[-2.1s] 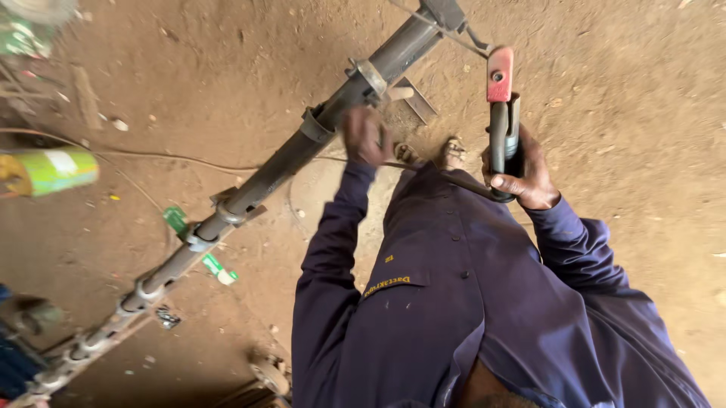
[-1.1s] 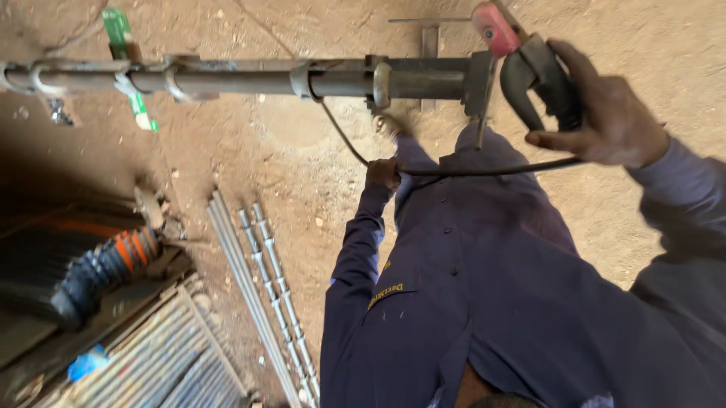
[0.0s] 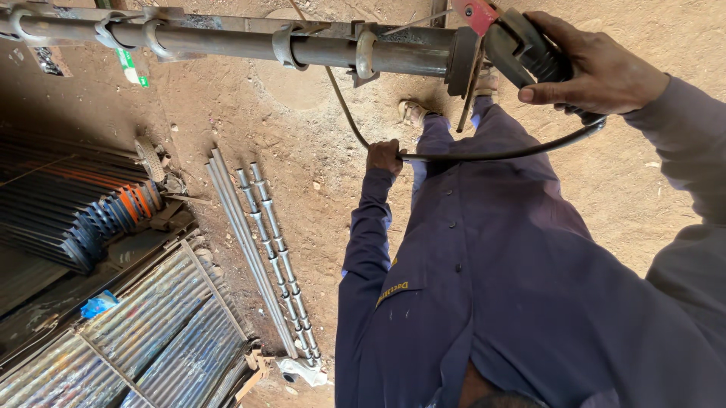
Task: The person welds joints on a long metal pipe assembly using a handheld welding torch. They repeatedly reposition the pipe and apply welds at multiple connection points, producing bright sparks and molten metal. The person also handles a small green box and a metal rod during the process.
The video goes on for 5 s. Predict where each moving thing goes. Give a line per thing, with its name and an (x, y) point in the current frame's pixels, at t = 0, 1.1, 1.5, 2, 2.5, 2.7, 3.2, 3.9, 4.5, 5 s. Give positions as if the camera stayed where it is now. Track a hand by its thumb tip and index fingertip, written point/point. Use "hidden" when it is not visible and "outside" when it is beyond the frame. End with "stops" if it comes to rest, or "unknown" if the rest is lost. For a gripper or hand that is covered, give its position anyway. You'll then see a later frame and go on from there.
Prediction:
red and black welding electrode holder: (516, 48) (510, 52) (507, 58) (478, 135) (416, 164) (413, 162) (411, 157) stops
black welding cable: (404, 156) (406, 160) (404, 161) (364, 162) (340, 175) (336, 175) (335, 179) stops
left hand: (410, 147)/(397, 151) (412, 151)/(400, 156) (410, 152)/(399, 156) (372, 156)/(362, 156) (350, 169)/(339, 168) (346, 172)/(336, 169) stops
right hand: (522, 100)/(530, 17) (515, 105)/(516, 25) (512, 110)/(513, 29) (455, 176)/(513, 120) (390, 194)/(442, 161) (385, 190)/(438, 159) stops

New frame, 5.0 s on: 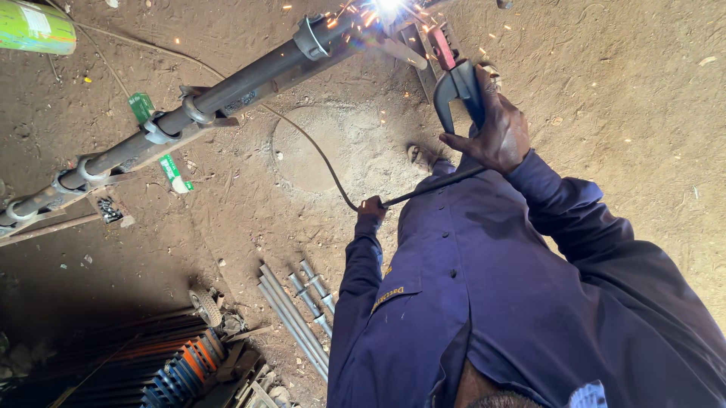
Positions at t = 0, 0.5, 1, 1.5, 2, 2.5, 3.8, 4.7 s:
red and black welding electrode holder: (458, 86) (490, 77) (492, 83) (449, 74) (356, 112) (316, 134) (360, 172) (370, 171)
black welding cable: (387, 204) (383, 158) (407, 107) (377, 131) (302, 156) (261, 169) (310, 138) (325, 124)
long steel pipe with collars: (250, 83) (250, 83) (246, 87) (234, 96) (115, 151) stops
left hand: (395, 198)/(385, 200) (404, 159)/(392, 149) (354, 60)/(310, 18) (332, 72)/(298, 32) (166, 197)/(158, 198) (160, 216)/(157, 221) (252, 70)/(248, 53) (324, 32)/outside
right hand: (444, 139)/(485, 64) (471, 130)/(508, 71) (473, 134)/(495, 75) (443, 116)/(453, 63) (341, 149)/(372, 98) (301, 165)/(334, 120) (324, 197)/(378, 173) (331, 184)/(388, 181)

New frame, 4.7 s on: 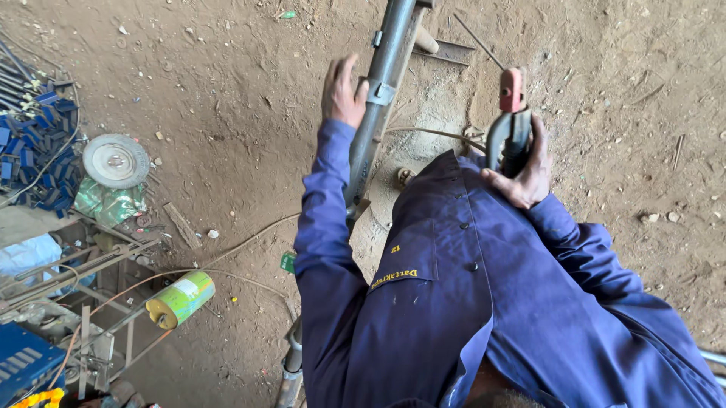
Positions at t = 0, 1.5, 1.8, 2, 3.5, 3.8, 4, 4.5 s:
red and black welding electrode holder: (510, 125) (425, 128) stops
black welding cable: (433, 131) (393, 149) stops
long steel pipe with collars: (363, 159) (377, 108) (375, 108) hidden (375, 108) stops
left hand: (365, 80)/(352, 51) (393, 117)/(357, 93) (388, 116)/(353, 95) stops
right hand: (486, 173)/(538, 114) (413, 174)/(446, 116) (415, 174)/(448, 115) (415, 172)/(447, 115) (413, 169)/(448, 112) (413, 170)/(447, 114) stops

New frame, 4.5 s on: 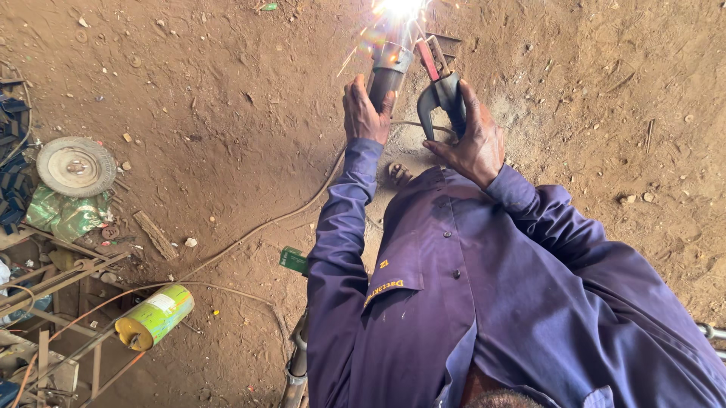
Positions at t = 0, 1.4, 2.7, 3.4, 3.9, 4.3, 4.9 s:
red and black welding electrode holder: (440, 93) (439, 92) (438, 92) (437, 92) (436, 92) (436, 91) (455, 89)

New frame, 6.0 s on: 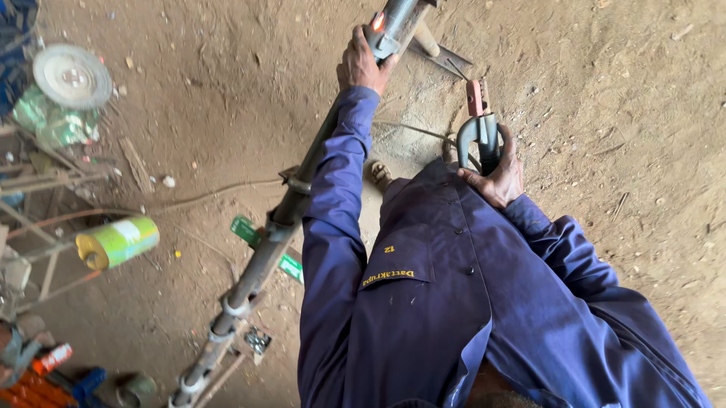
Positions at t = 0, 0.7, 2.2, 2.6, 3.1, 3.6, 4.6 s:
red and black welding electrode holder: (480, 129) (445, 153) (424, 170) (436, 167) (413, 181) (402, 188) (386, 199)
black welding cable: (414, 129) (391, 141) (375, 154) (384, 150) (375, 147) (391, 150) (398, 151)
long steel pipe with collars: (289, 210) (271, 249) (274, 245) (269, 250) (263, 260) (260, 264) (259, 266)
left hand: (396, 54)/(357, 20) (324, 189)/(283, 178) (332, 165)/(306, 150) (327, 182)/(297, 160) (328, 183)/(300, 161) (323, 185)/(293, 156) (322, 185)/(292, 157)
right hand: (460, 173)/(502, 125) (451, 194)/(457, 137) (433, 209)/(433, 153) (442, 209)/(450, 154) (425, 223)/(425, 166) (413, 229)/(411, 170) (404, 237)/(395, 179)

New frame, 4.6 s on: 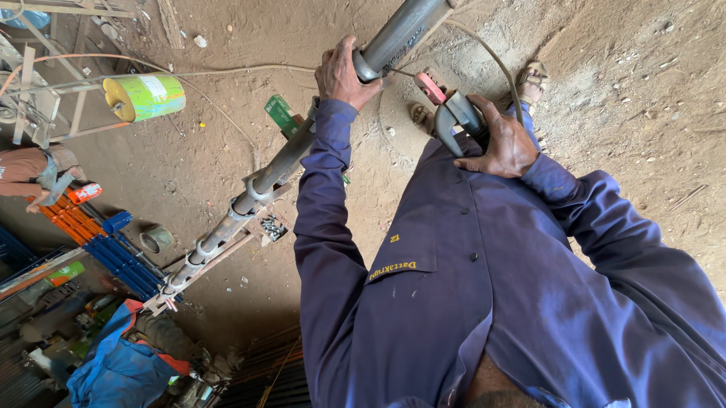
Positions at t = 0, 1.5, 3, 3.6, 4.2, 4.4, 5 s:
red and black welding electrode holder: (454, 116) (451, 114) (522, 92) outside outside outside outside
black welding cable: (493, 54) (496, 62) (443, 100) (444, 41) hidden hidden hidden
long steel pipe with collars: (289, 156) (288, 158) (305, 142) (346, 110) (356, 137) (357, 139) (359, 143)
left hand: (376, 82)/(351, 35) (372, 78)/(353, 34) (402, 66)/(378, 30) (351, 127)/(318, 110) (337, 168)/(311, 145) (332, 170)/(313, 146) (330, 176)/(315, 151)
right hand: (459, 166)/(473, 93) (453, 165)/(464, 94) (496, 160)/(553, 85) (507, 62)/outside outside outside outside

